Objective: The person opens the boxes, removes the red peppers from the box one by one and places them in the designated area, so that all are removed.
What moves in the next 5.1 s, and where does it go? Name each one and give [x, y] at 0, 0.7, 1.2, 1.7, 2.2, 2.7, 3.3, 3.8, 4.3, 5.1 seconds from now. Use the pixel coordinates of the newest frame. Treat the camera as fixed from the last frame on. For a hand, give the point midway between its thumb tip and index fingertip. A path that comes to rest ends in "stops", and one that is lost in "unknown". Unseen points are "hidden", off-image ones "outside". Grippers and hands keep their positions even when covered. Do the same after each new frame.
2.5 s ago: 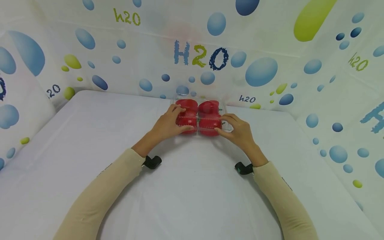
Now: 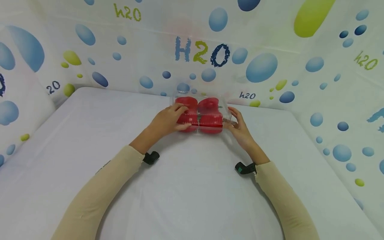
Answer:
left hand: [184, 118] [179, 115] [175, 112] [176, 114] [173, 112] [173, 112] [169, 104] [172, 109] [173, 116] [172, 116]

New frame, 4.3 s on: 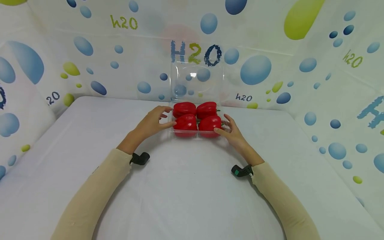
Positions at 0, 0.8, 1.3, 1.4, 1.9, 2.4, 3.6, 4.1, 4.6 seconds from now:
right hand: [215, 121] [220, 115] [221, 113] [220, 113] [215, 114] [209, 118] [206, 120] stops

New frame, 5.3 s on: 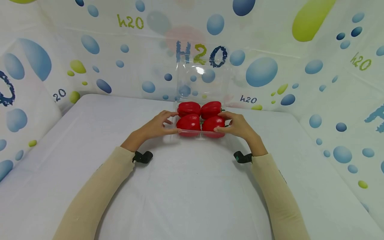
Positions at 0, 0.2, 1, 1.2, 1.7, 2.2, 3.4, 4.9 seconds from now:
right hand: [212, 123] [213, 123] [214, 123] [214, 123] [214, 122] [214, 121] [219, 118] [221, 117]

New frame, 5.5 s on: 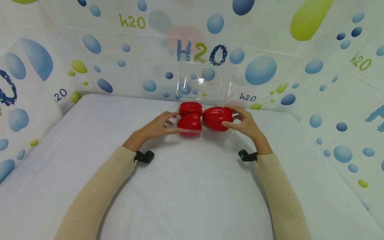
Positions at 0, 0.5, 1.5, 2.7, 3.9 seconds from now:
red bell pepper: [217, 119] [217, 119] [216, 119] [213, 121] [204, 127]
right hand: [220, 115] [219, 115] [217, 115] [214, 117] [206, 123]

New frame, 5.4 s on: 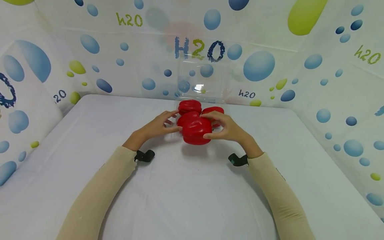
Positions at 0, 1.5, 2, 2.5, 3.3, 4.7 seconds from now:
red bell pepper: [197, 131] [187, 143] [183, 149] [184, 151] stops
right hand: [198, 127] [188, 140] [184, 145] [184, 146] [184, 149] [187, 143]

